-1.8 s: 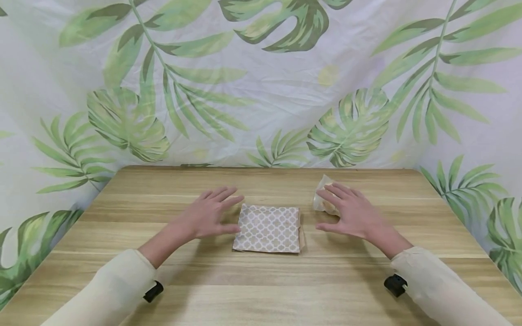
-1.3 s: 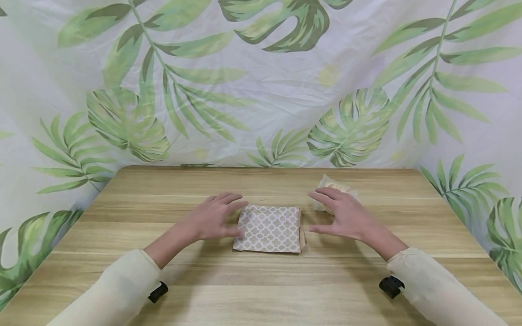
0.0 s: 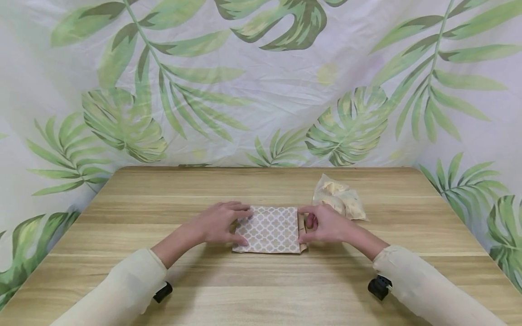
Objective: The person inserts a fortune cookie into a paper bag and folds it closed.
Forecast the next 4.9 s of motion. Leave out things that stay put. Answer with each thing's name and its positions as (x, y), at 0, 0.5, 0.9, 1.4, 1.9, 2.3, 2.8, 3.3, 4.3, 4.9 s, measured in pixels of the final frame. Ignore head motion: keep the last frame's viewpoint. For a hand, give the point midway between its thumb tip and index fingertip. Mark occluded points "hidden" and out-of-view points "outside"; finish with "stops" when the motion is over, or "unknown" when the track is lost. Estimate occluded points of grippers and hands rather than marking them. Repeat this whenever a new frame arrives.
right hand: (288, 225) (286, 226) (285, 226) (281, 226) (279, 228) (279, 223) (279, 220) stops

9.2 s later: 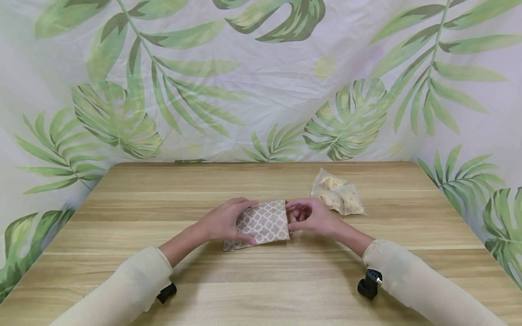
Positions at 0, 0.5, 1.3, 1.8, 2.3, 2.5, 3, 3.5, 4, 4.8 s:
right hand: (277, 218) (279, 218) (278, 216) (277, 217) (279, 222) (279, 222) (281, 219) (305, 196) (326, 194) (344, 201)

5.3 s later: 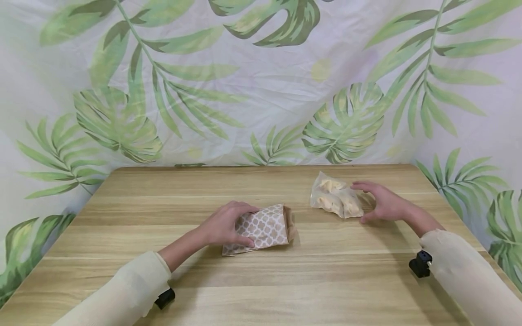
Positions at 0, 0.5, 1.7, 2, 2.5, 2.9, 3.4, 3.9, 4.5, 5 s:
fortune cookie in clear wrapper: (349, 204) (348, 203) (341, 202) (333, 205) (324, 212) (317, 215) (307, 219) (302, 221) stops
right hand: (343, 203) (340, 204) (332, 199) (324, 202) (314, 209) (308, 213) (301, 217) (296, 218) stops

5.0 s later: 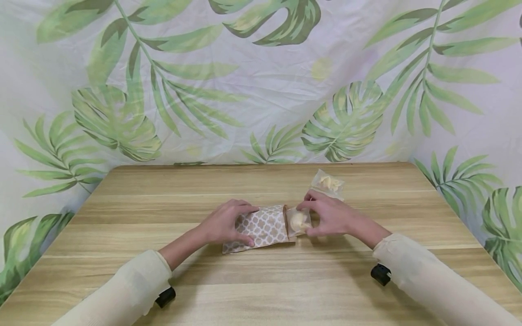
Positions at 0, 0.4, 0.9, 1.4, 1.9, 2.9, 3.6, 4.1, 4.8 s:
right hand: (292, 218) (292, 219) (287, 219) (281, 219) (285, 218) (280, 220) (278, 221) (276, 221) (287, 213)

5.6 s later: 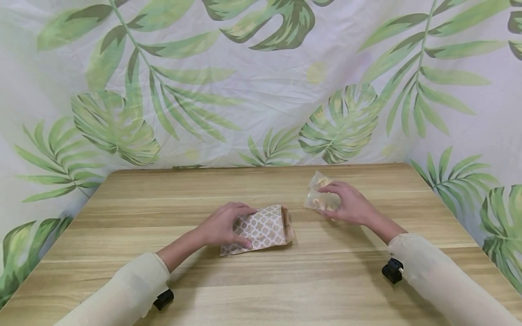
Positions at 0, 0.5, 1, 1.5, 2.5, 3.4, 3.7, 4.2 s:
fortune cookie in clear wrapper: (322, 202) (321, 203) (320, 209) (320, 209) (317, 212) (316, 213) (315, 213) (312, 213)
right hand: (310, 200) (314, 204) (316, 208) (315, 209) (312, 212) (312, 213) (311, 213) (307, 213)

